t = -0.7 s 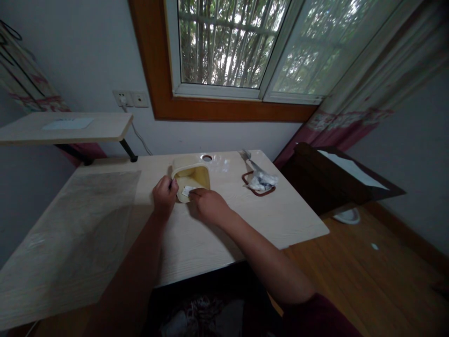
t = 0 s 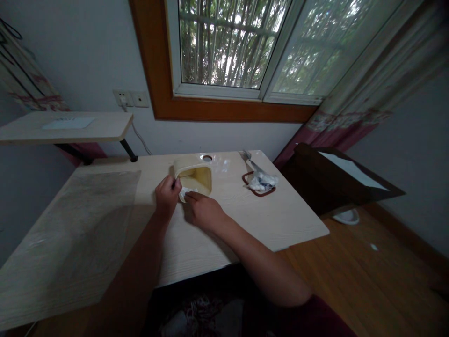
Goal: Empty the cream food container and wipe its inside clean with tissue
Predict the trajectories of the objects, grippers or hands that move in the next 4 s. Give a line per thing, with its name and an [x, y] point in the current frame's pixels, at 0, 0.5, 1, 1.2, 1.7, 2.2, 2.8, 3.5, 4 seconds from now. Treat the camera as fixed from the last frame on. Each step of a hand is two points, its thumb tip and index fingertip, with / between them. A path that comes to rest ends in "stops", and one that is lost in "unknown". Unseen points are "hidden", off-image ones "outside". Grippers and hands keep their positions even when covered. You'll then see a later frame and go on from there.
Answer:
folded white tissue: [184, 193] [197, 190] [189, 193] [197, 190] [185, 192] [190, 190] [194, 188] [192, 188] [187, 190]
right hand: [192, 210]/[185, 199] [201, 205]/[196, 196] [197, 209]/[190, 197] [203, 206]/[197, 195] [191, 211]/[185, 196] [194, 208]/[188, 195] [200, 207]/[193, 193] [196, 208]/[191, 194] [190, 212]/[186, 195]

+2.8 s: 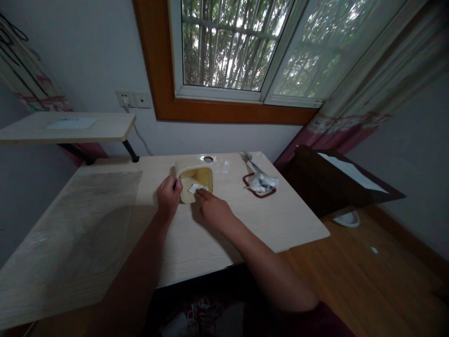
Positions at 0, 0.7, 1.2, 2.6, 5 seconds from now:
cream food container: [194, 181] [194, 180] [194, 179] [195, 169] [191, 176]
right hand: [201, 207]/[195, 194] [197, 209]/[192, 194] [191, 213]/[187, 196] [184, 190]/[183, 185] unknown

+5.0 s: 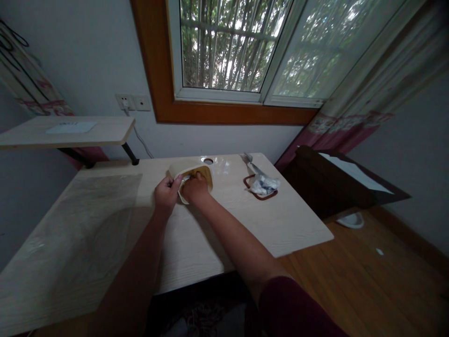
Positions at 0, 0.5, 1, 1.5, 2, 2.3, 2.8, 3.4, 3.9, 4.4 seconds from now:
folded white tissue: hidden [185, 180] [184, 180] [184, 188] [192, 193] [198, 189] [185, 195] [190, 190] [193, 191] [189, 191]

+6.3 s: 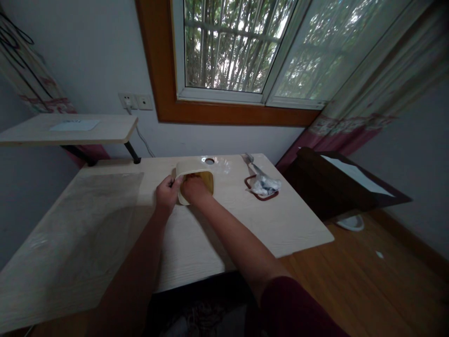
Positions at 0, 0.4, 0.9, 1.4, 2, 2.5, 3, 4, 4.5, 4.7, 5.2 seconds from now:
folded white tissue: hidden hidden hidden [184, 195] hidden hidden hidden hidden hidden [187, 187] [200, 194]
right hand: [185, 186]/[186, 185] [184, 185]/[185, 185] [183, 191]/[180, 189] [188, 203]/[185, 202] [183, 192]/[182, 191] [184, 185]/[188, 185] [190, 190]/[192, 189] [197, 196]/[198, 193] unknown

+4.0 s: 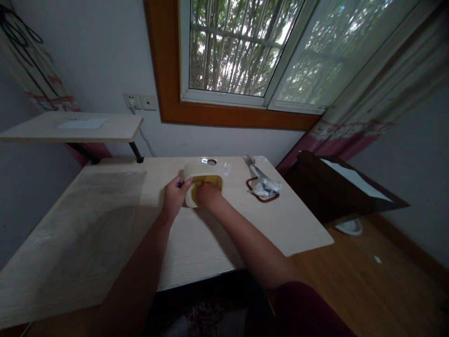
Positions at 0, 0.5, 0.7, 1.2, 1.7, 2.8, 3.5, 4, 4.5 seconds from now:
folded white tissue: hidden hidden [190, 187] [203, 194] [193, 195] hidden hidden hidden [186, 194]

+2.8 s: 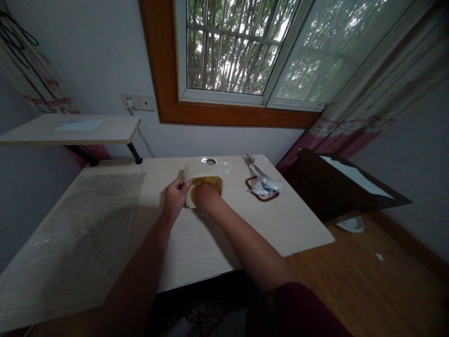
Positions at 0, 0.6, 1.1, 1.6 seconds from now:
right hand: [198, 194]/[199, 193] [193, 190]/[194, 190] [185, 191]/[184, 190] [190, 201]/[189, 200]

